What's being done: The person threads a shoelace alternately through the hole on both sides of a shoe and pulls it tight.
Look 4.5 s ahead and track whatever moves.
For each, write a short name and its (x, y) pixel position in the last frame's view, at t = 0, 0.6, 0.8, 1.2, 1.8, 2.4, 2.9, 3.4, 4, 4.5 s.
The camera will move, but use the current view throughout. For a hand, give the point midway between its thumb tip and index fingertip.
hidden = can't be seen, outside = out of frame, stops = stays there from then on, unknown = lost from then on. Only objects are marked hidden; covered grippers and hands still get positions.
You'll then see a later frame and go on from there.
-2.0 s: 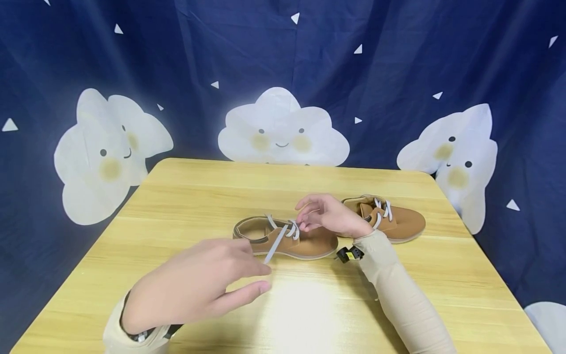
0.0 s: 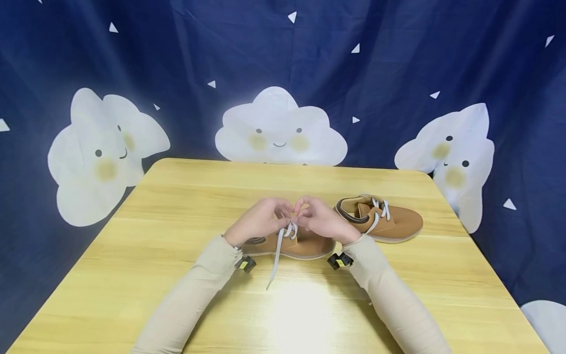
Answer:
left hand: (291, 218) (289, 210) (286, 212) (282, 235) (272, 228) (273, 239) (276, 237) (283, 246) (274, 242) (275, 241)

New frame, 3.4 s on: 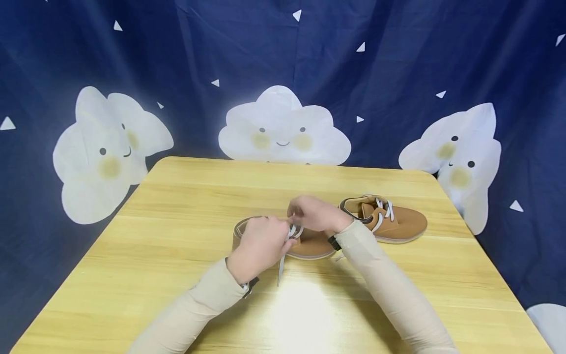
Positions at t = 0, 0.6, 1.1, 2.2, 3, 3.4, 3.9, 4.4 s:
left hand: (286, 246) (277, 242) (279, 241) (282, 224) (282, 244) (284, 236) (282, 231) (280, 224)
right hand: (288, 220) (293, 219) (293, 216) (298, 216) (302, 221) (296, 221) (299, 219) (302, 238)

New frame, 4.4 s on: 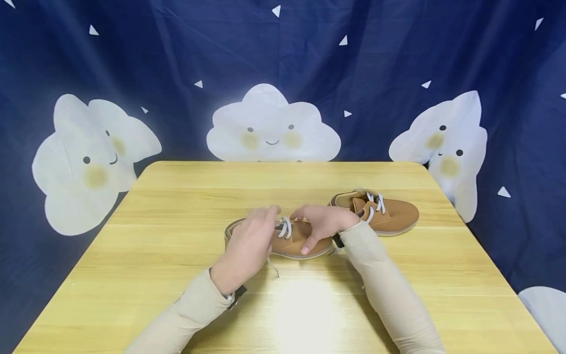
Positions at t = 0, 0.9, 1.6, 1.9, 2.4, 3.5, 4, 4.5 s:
white shoelace: (284, 229) (281, 229) (277, 226) (276, 226) (273, 228) (260, 227) (274, 227) (275, 227)
left hand: (270, 224) (272, 231) (269, 232) (268, 234) (267, 234) (256, 223) (258, 221) (262, 232)
right hand: (294, 236) (296, 237) (290, 236) (290, 235) (289, 236) (263, 234) (268, 209) (271, 198)

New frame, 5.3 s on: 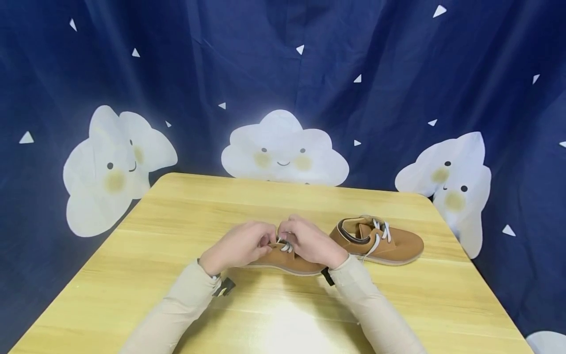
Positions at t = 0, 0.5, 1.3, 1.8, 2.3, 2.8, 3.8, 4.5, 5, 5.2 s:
left hand: (269, 250) (269, 250) (266, 254) (259, 265) (247, 292) (230, 310) (272, 259) (263, 258) stops
right hand: (278, 241) (279, 245) (276, 232) (288, 251) (289, 253) (289, 253) (281, 235) (282, 244) stops

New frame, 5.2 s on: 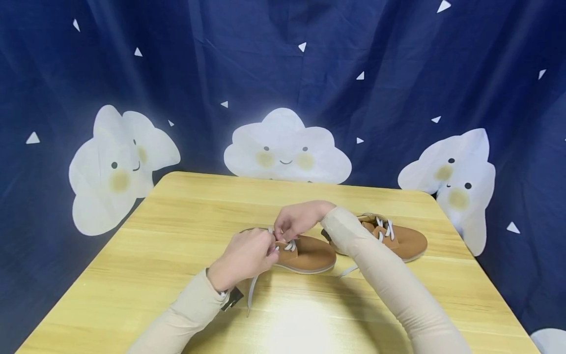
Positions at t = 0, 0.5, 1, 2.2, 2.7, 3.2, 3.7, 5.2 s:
left hand: (266, 257) (265, 262) (262, 268) (259, 216) (260, 214) (254, 202) (248, 196) (279, 231)
right hand: (281, 243) (282, 243) (290, 228) (300, 237) (301, 237) (300, 238) (299, 238) (295, 189)

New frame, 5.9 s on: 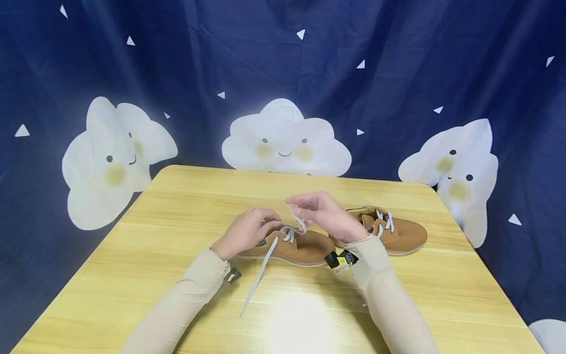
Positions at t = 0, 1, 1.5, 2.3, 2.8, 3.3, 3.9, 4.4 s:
right hand: (288, 207) (302, 242) (294, 234) (289, 202) (293, 198) (288, 233) (285, 232) (279, 232)

